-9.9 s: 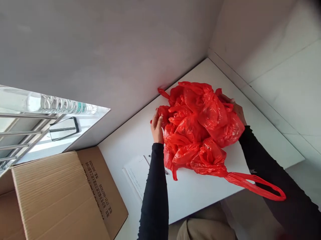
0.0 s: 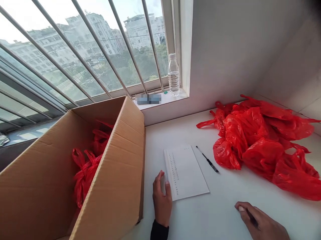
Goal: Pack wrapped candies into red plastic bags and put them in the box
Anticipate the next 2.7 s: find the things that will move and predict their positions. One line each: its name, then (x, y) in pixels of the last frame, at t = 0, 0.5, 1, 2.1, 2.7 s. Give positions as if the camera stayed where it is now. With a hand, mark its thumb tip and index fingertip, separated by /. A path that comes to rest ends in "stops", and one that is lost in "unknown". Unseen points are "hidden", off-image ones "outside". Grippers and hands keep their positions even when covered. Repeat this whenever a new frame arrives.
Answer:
white notebook: (186, 171) (186, 171) (186, 177) (190, 178) (189, 180)
left hand: (167, 179)/(162, 171) (171, 179)/(166, 171) (174, 174)/(176, 169) (163, 177)/(174, 174) (161, 176)/(164, 171)
right hand: (239, 206)/(235, 204) (212, 173)/(211, 166) (203, 176)/(201, 170) (207, 179)/(207, 175) (207, 178)/(200, 172)

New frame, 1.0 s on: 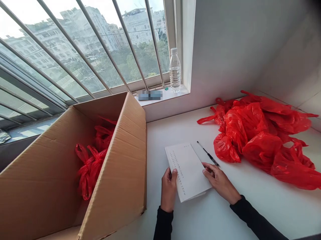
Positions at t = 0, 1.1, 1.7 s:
left hand: (176, 168)/(177, 164) (167, 169)/(177, 166) (164, 168)/(167, 164)
right hand: (204, 169)/(201, 164) (208, 172)/(208, 168) (208, 171)/(201, 165)

